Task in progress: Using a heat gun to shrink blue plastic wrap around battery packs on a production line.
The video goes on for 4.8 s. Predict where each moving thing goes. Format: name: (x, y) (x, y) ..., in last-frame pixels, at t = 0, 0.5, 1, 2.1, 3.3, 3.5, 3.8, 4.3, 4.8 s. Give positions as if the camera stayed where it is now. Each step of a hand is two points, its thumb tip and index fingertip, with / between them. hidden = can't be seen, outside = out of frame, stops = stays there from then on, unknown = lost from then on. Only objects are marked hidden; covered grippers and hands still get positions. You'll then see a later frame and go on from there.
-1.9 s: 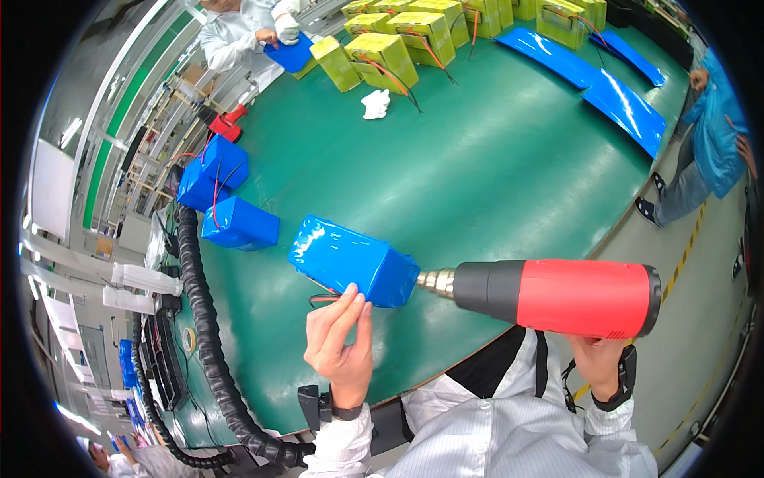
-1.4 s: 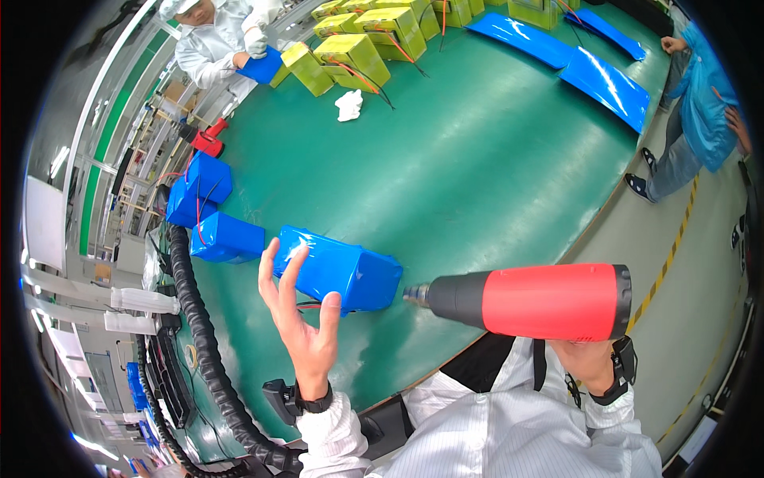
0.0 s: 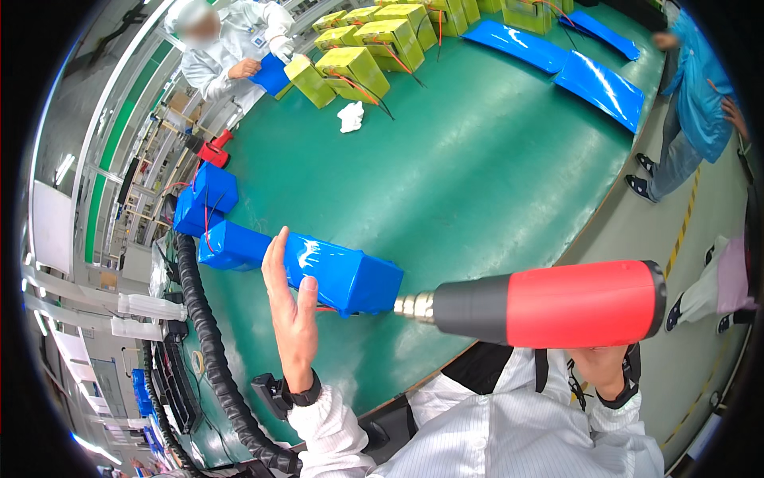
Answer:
red and black heat gun: (540, 306) (553, 318) (558, 297) (612, 231) (563, 242) (572, 241) (570, 251) (542, 300) (524, 309)
blue shrink-wrapped battery pack: (340, 276) (340, 276) (340, 276) (310, 273) (329, 291) (332, 297) (332, 294) (323, 302) (327, 302)
left hand: (310, 277)/(283, 233) (307, 279)/(277, 236) (353, 284)/(314, 232) (279, 271)/(262, 241) (271, 270)/(297, 265) (272, 278)/(293, 284) (280, 281)/(272, 284) (272, 293)/(265, 272) (287, 293)/(283, 269)
right hand: (557, 341)/(570, 312) (571, 348)/(585, 319) (579, 329)/(592, 299) (621, 270)/(612, 262) (581, 279)/(585, 264) (589, 277)/(595, 258) (590, 282)/(597, 270) (563, 333)/(573, 304) (555, 334)/(561, 307)

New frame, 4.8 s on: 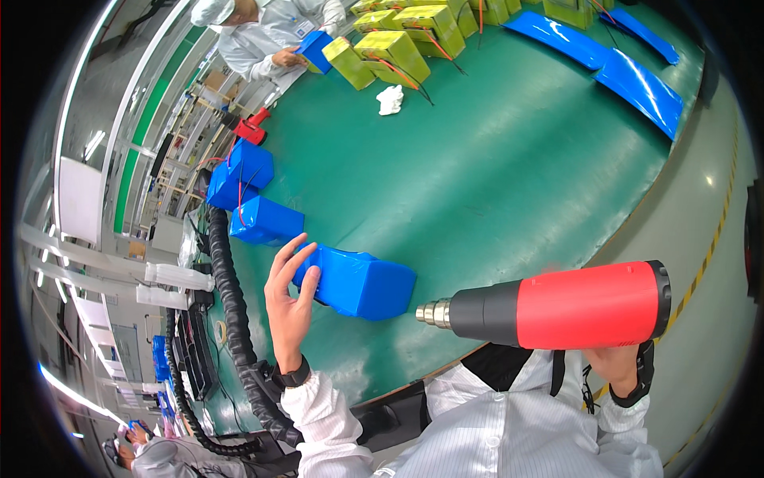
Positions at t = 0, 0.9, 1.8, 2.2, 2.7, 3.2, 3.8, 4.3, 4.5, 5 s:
red and black heat gun: (549, 310) (564, 296) (553, 306) (544, 315) (540, 320) (543, 313) (545, 308) (551, 304) (560, 289) (592, 266)
left hand: (317, 271)/(314, 247) (269, 304)/(269, 286) (326, 282)/(306, 246) (367, 288)/(337, 240) unknown
right hand: (576, 339)/(586, 312) (580, 329)/(592, 302) (576, 338)/(592, 307) (564, 349)/(579, 322) (556, 353)/(573, 323) (558, 349)/(579, 317) (559, 347)/(581, 312) (567, 340)/(588, 309) (573, 330)/(591, 302) (595, 306)/(618, 273)

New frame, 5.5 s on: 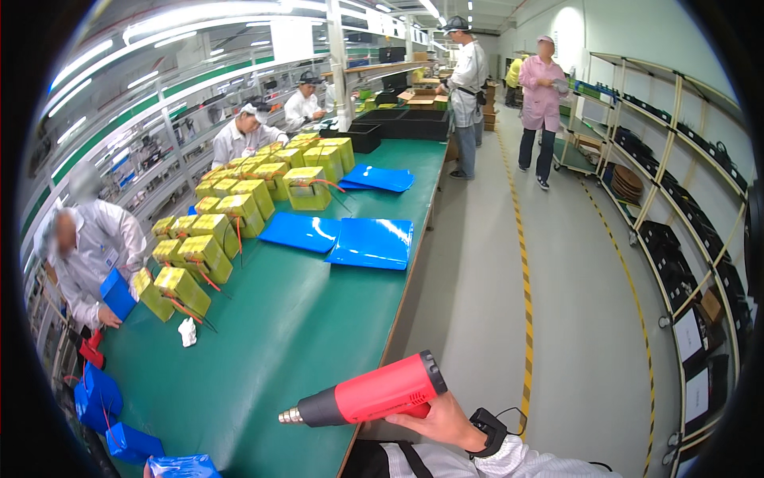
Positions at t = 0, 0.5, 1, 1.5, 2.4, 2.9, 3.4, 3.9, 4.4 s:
red and black heat gun: (368, 396) (344, 402) (328, 422) (320, 430) (326, 439) (325, 434) (313, 429) (315, 424) (315, 433)
blue shrink-wrapped battery pack: (184, 468) outside outside outside hidden hidden hidden outside outside
right hand: (389, 416)/(394, 391) (372, 422)/(368, 400) (354, 435)/(353, 414) (345, 443)/(344, 419) (354, 450)/(351, 428) (351, 446)/(350, 424) (341, 444)/(338, 417) (341, 438)/(340, 413) (342, 443)/(340, 422)

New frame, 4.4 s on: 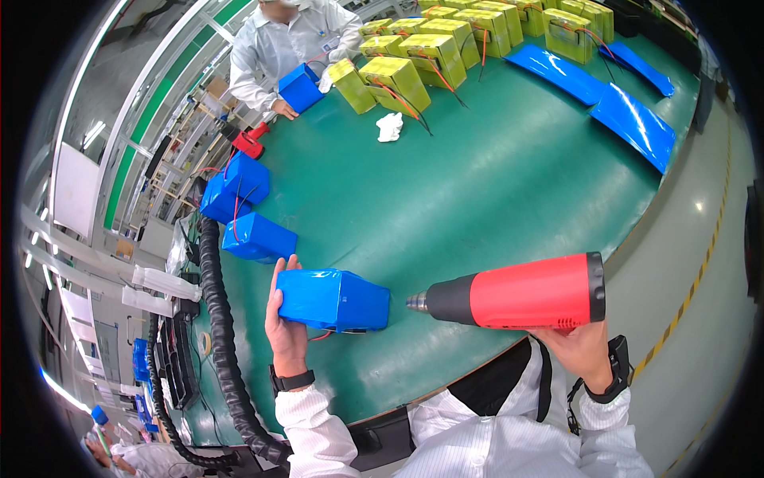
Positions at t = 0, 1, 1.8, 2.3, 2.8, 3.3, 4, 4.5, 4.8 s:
red and black heat gun: (510, 296) (509, 284) (514, 302) (513, 310) (513, 309) (570, 277) (571, 276) (609, 254) (602, 236)
right hand: (530, 325)/(545, 300) (529, 318)/(542, 292) (532, 337)/(545, 310) (530, 341)/(545, 312) (530, 344)/(548, 314) (577, 318)/(590, 295) (577, 314)/(599, 282) (615, 291)/(606, 284) (610, 271)/(586, 280)

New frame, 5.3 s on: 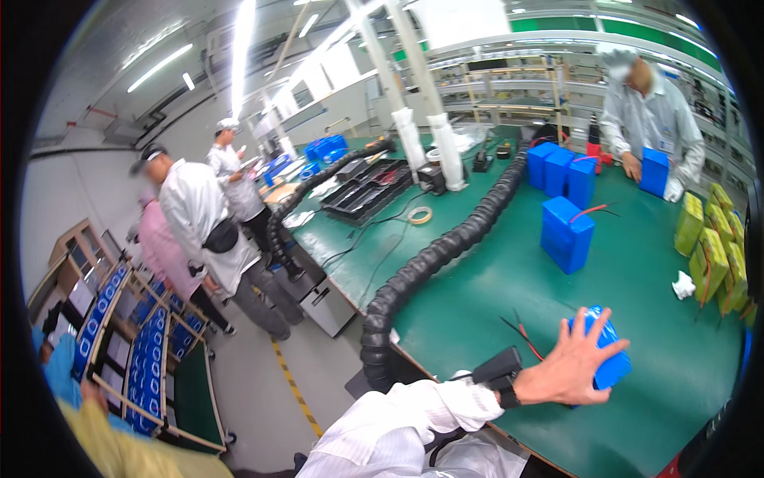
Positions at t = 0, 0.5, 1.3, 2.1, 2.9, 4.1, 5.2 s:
red and black heat gun: hidden hidden hidden outside (610, 476) (635, 461) hidden
blue shrink-wrapped battery pack: (600, 348) (602, 364) (567, 323) (575, 337) (571, 332) (579, 335) (628, 396)
left hand: (598, 386)/(622, 337) (606, 357)/(616, 310) (560, 279)/(560, 290) (577, 285)/(581, 274) (543, 275)/(555, 289) (545, 276)/(559, 286) (588, 340)/(598, 352)

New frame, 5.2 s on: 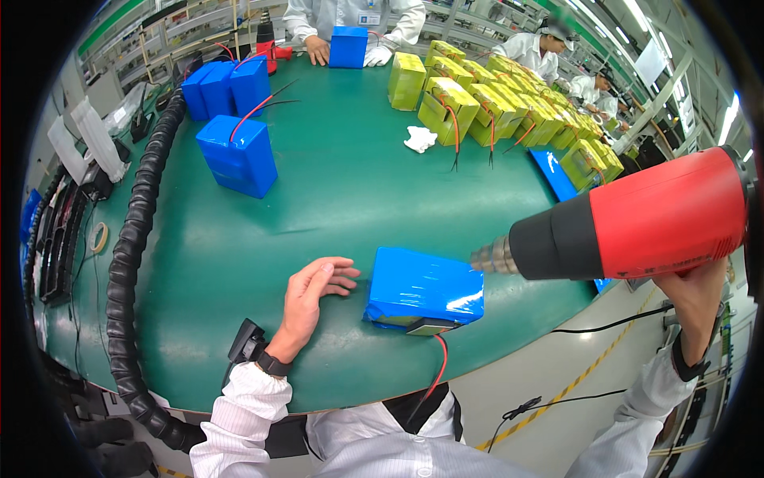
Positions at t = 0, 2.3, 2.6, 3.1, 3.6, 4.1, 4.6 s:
red and black heat gun: (627, 227) (608, 204) (597, 183) (623, 175) (623, 188) (627, 191) (639, 222)
left hand: (326, 262)/(349, 263) (274, 244)/(293, 249) stops
right hand: (649, 270)/(671, 223) (641, 265)/(662, 207) (625, 238)/(649, 175) (649, 217)/(666, 173) (646, 229)/(661, 191) (647, 232)/(661, 190) (655, 258)/(671, 230)

